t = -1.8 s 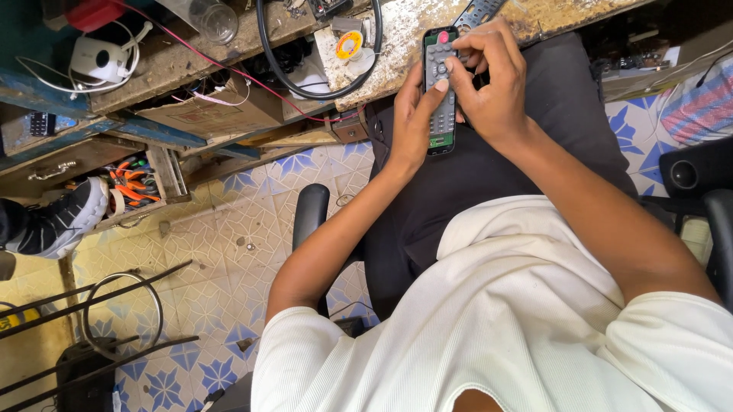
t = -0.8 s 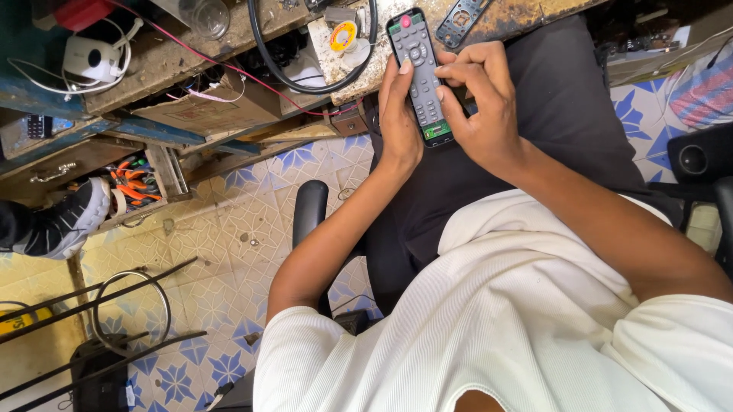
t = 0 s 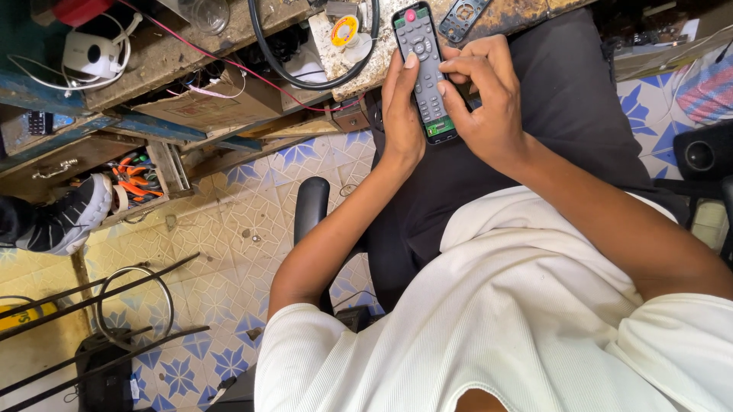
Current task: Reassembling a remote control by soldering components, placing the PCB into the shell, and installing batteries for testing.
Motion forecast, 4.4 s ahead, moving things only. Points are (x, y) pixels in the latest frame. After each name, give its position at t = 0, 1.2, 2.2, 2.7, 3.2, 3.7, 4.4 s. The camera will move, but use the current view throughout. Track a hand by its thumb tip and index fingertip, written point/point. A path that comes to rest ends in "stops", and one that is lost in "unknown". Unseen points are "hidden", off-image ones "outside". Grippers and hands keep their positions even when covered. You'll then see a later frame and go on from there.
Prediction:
right hand: (441, 76)/(442, 65) (433, 92)/(447, 95) (430, 98)/(440, 97) (430, 101)/(439, 102) (431, 99)/(437, 99) (430, 102)/(434, 104) (427, 110)/(436, 111)

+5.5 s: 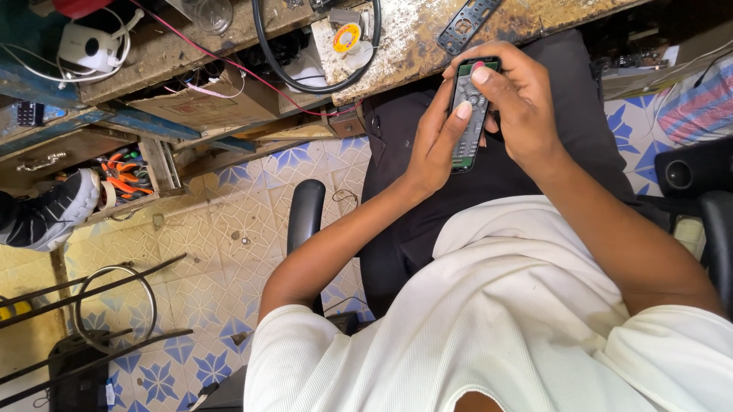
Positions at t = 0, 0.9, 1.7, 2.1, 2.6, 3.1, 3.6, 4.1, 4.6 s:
remote control body with green circuit board: (471, 114) (415, 92) (414, 92) (414, 92) (416, 89) (411, 84) (408, 86) stops
gray rubber keypad: (471, 110) (414, 87) (413, 86) (411, 86) (412, 84) hidden hidden hidden hidden
black remote front cover: (470, 22) (466, 21) (466, 31) (502, 34) (416, 72) (396, 82) (400, 83) (400, 89) (402, 90)
left hand: (466, 106)/(479, 74) (399, 67)/(418, 64) (377, 70)/(420, 58) (380, 74)/(416, 55) (380, 77)/(397, 62) (385, 77)/(395, 75) (386, 77)/(400, 89) (396, 71)/(407, 55) (382, 73)/(396, 61)
right hand: (476, 68)/(456, 62) (469, 57)/(464, 27) (471, 40)/(461, 36) (522, 6)/outside (411, 82)/(418, 41) (404, 82)/(398, 50) (401, 90)/(393, 53) (406, 97)/(404, 56) (405, 96)/(410, 60)

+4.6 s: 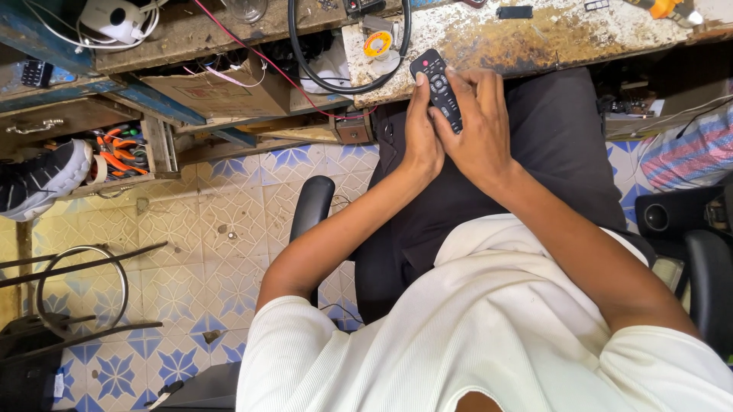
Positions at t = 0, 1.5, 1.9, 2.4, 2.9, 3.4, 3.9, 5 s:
remote control body with green circuit board: (440, 98) (443, 101) (436, 110) (437, 105) (436, 103) (420, 113) (421, 115) (435, 82)
black remote front cover: (440, 96) (443, 101) (436, 110) (437, 105) (436, 103) (421, 112) (422, 114) (433, 82)
left hand: (418, 80)/(426, 72) (425, 72)/(451, 60) (420, 62)/(438, 70) (427, 58)/(443, 64) (417, 55)/(435, 58) (370, 42)/(392, 73) (384, 46)/(397, 74) (414, 48)/(428, 44)
right hand: (437, 104)/(448, 70) (455, 94)/(443, 116) (441, 111)/(437, 124) (433, 124)/(432, 112) (452, 98)/(441, 119) (443, 132)/(420, 141) (430, 146)/(424, 138) (450, 117)/(449, 92)

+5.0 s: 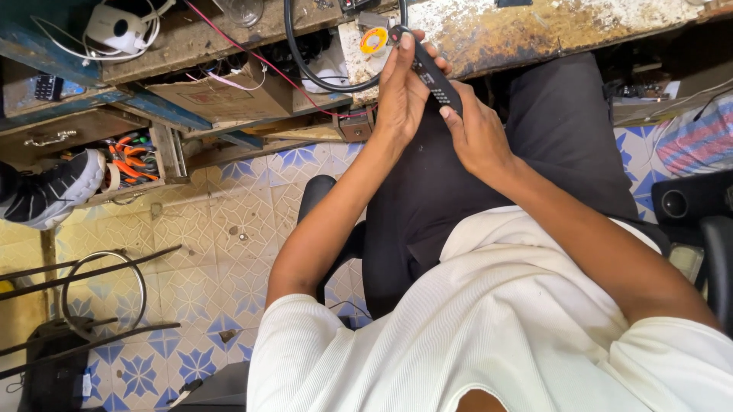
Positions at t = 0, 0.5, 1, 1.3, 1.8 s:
remote control body with green circuit board: (428, 74) (432, 82) (477, 79) (564, 97) (632, 145)
black remote front cover: (427, 74) (429, 82) (477, 79) (564, 97) (632, 145)
left hand: (405, 41)/(420, 35) (402, 42)/(417, 50) (449, 60)/(456, 58) (458, 55)/(463, 47) outside
right hand: (446, 109)/(445, 83) (446, 113)/(439, 81) (463, 81)/(462, 84) (550, 101)/(533, 92) (622, 134)/(593, 149)

